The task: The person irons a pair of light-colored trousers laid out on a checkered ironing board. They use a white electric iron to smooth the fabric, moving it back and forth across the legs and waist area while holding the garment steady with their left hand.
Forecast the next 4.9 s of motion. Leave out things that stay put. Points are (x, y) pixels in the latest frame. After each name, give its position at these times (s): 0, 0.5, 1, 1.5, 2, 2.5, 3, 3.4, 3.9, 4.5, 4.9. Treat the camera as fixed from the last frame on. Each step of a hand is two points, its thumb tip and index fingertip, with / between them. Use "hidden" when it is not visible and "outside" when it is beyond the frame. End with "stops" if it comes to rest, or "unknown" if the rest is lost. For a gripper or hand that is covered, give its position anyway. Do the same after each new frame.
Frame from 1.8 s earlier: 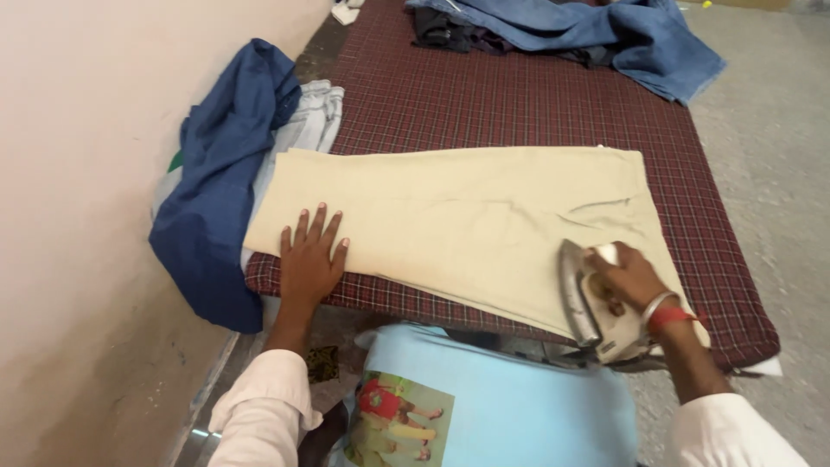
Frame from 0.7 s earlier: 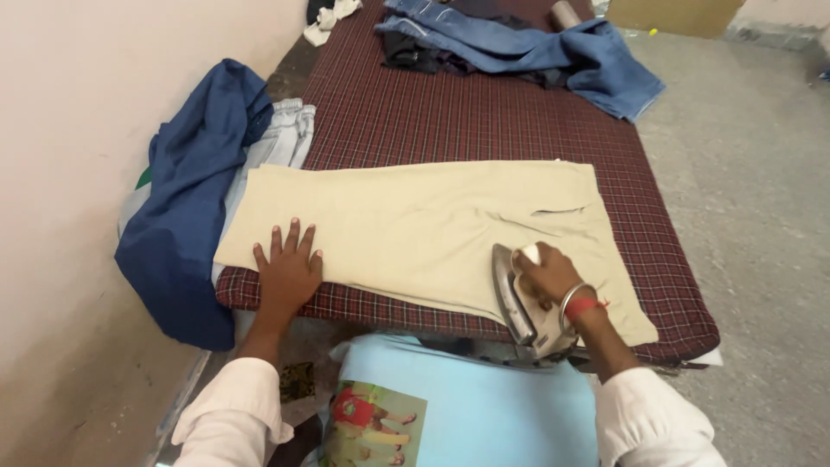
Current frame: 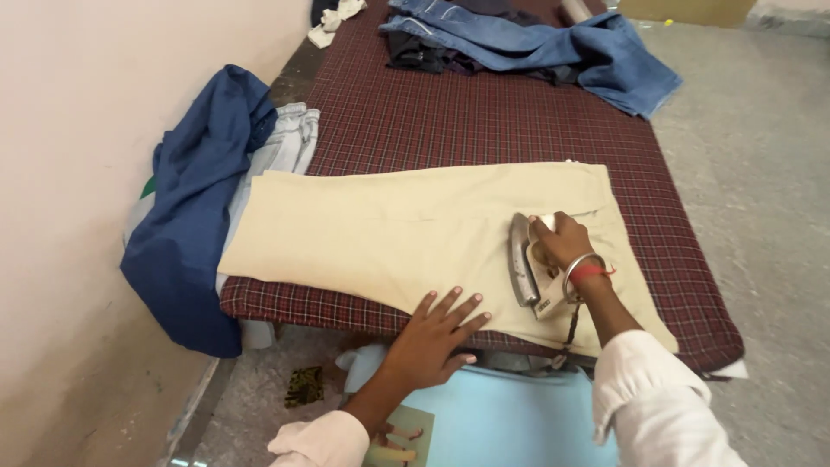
white electric iron: (537, 266) (535, 247) (535, 263) (531, 213) (506, 235) (498, 237) (485, 199) (480, 219) (475, 270) (460, 225) (450, 225)
left hand: (475, 359)/(488, 314) (481, 363)/(487, 311) (407, 292)/(411, 258) (397, 283)/(400, 249) (392, 285)/(395, 251) (394, 286)/(396, 252) (393, 280)/(397, 246) (395, 283)/(397, 250) (389, 293)/(393, 258) (337, 255)/(337, 223) (335, 257)/(335, 225)
right hand: (534, 218)/(546, 232) (528, 200)/(543, 211) (529, 216)/(544, 228) (530, 169)/(543, 184) (495, 193)/(511, 203) (489, 190)/(506, 205) (478, 156)/(494, 169) (470, 177)/(484, 186) (459, 226)/(475, 236) (450, 182)/(465, 191) (436, 182)/(455, 188)

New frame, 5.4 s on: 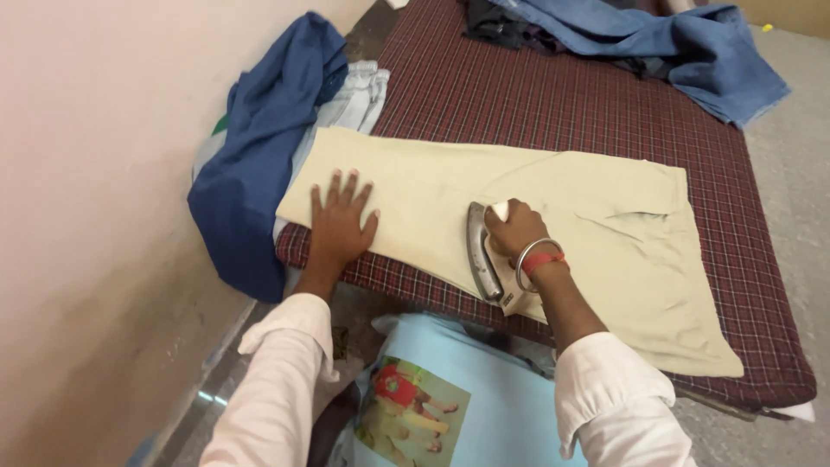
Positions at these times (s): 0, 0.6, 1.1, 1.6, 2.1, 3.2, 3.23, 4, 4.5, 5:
white electric iron: (498, 257) (495, 201) (487, 188) (476, 222) (468, 182) (446, 202) (446, 199) (427, 175) (419, 200) (405, 163)
left hand: (378, 215)/(374, 185) (371, 210)/(366, 178) (368, 210)/(365, 178) (365, 210)/(361, 179) (369, 210)/(365, 176) (354, 204)/(342, 173) stops
right hand: (489, 211)/(504, 220) (488, 156)/(501, 171) (479, 143)/(493, 155) (465, 176)/(481, 188) (457, 138)/(469, 151) (432, 158)/(448, 164) (432, 156)/(446, 164) (409, 134)/(425, 138) (400, 162)/(413, 167) (386, 125)/(398, 140)

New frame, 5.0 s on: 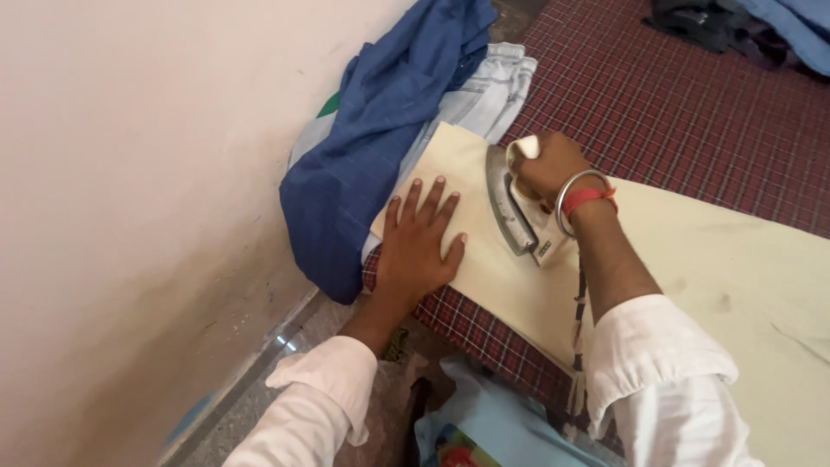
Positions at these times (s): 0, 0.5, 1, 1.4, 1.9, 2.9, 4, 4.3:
white electric iron: (523, 202) (513, 210) (499, 227) (484, 191) (474, 212) (456, 284) (617, 391) (624, 389)
left hand: (461, 237)/(455, 194) (458, 235)/(452, 196) (456, 235)/(444, 191) (448, 228)/(430, 191) (434, 222)/(425, 191) (388, 190)/(416, 187) (424, 226)/(416, 190) (429, 225)/(421, 189)
right hand: (511, 154)/(520, 172) (503, 169)/(514, 169) (487, 189)/(500, 191) (470, 148)/(484, 156) (465, 181)/(472, 174) (439, 258)/(446, 239) (609, 375)/(603, 338) (617, 374)/(615, 335)

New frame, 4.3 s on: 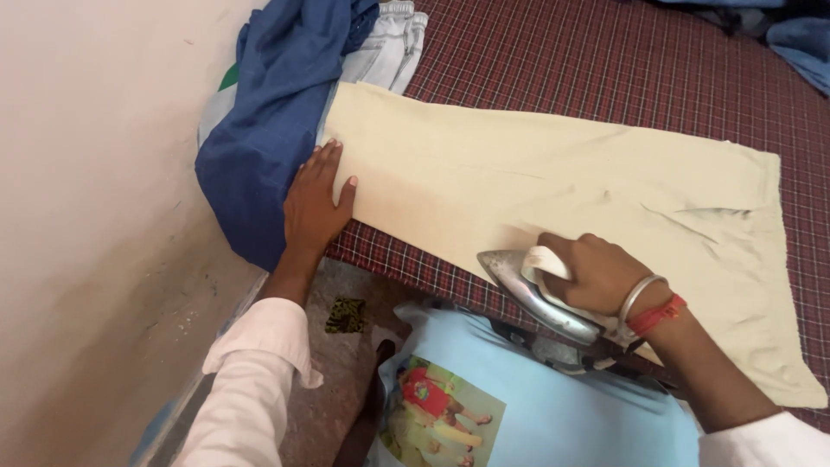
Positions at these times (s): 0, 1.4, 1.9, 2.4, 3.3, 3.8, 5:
white electric iron: (549, 293) (622, 335) (499, 271) (462, 267) (643, 293) (632, 235) (628, 175)
left hand: (351, 179)/(337, 144) (355, 176)/(343, 141) (356, 175)/(344, 142) (353, 177)/(342, 143) (358, 176)/(347, 142) (356, 178)/(346, 143) (507, 247)/(522, 212)
right hand: (541, 281)/(537, 249) (608, 314)/(602, 285) (472, 251)/(469, 227) (435, 249)/(434, 231) (640, 243)/(653, 239) (632, 186)/(646, 182) (637, 126)/(656, 119)

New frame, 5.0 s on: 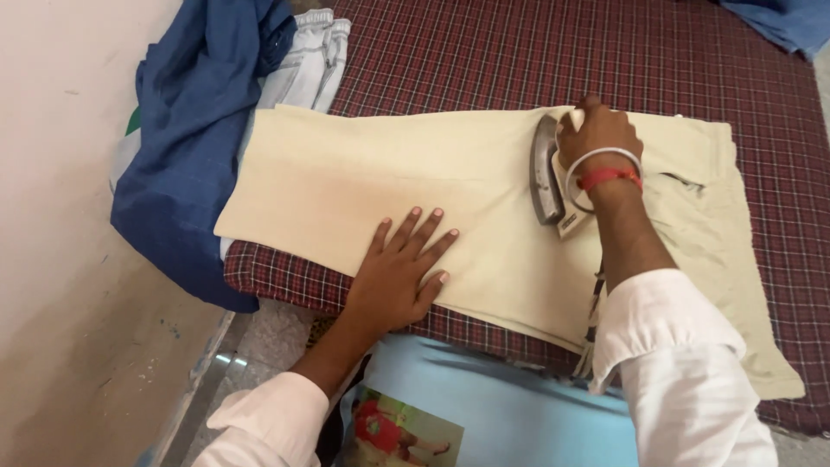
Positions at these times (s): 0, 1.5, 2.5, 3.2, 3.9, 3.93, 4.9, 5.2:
white electric iron: (563, 174) (517, 188) (487, 238) (476, 196) (471, 203) stops
left hand: (443, 273)/(454, 233) (373, 260)/(377, 216) stops
right hand: (563, 123)/(582, 112) (512, 119)/(525, 125) (475, 177)/(486, 175) (462, 139)/(478, 134) (460, 154)/(485, 145) (459, 161)/(485, 148) (456, 193)/(485, 143) (456, 193)/(477, 141)

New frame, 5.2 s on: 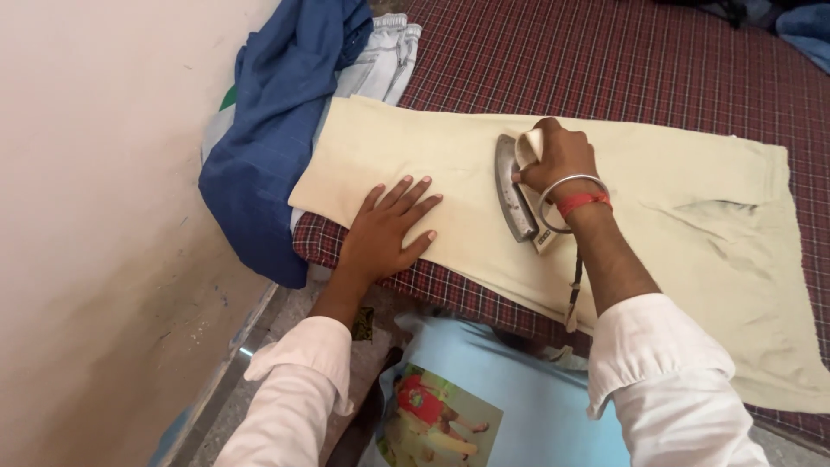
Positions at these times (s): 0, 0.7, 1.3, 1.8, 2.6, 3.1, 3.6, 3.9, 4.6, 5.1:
white electric iron: (528, 191) (531, 198) (525, 167) (524, 220) (516, 185) (512, 200) (520, 211) (512, 186) (505, 223) (501, 210)
right hand: (515, 180)/(540, 131) (518, 176)/(550, 140) (514, 142)/(551, 113) (523, 207)/(545, 168) (503, 169)/(537, 127) (504, 185)/(534, 146) (510, 190)/(544, 162) (507, 164)/(539, 135) (497, 215)/(517, 175) (493, 202)/(521, 164)

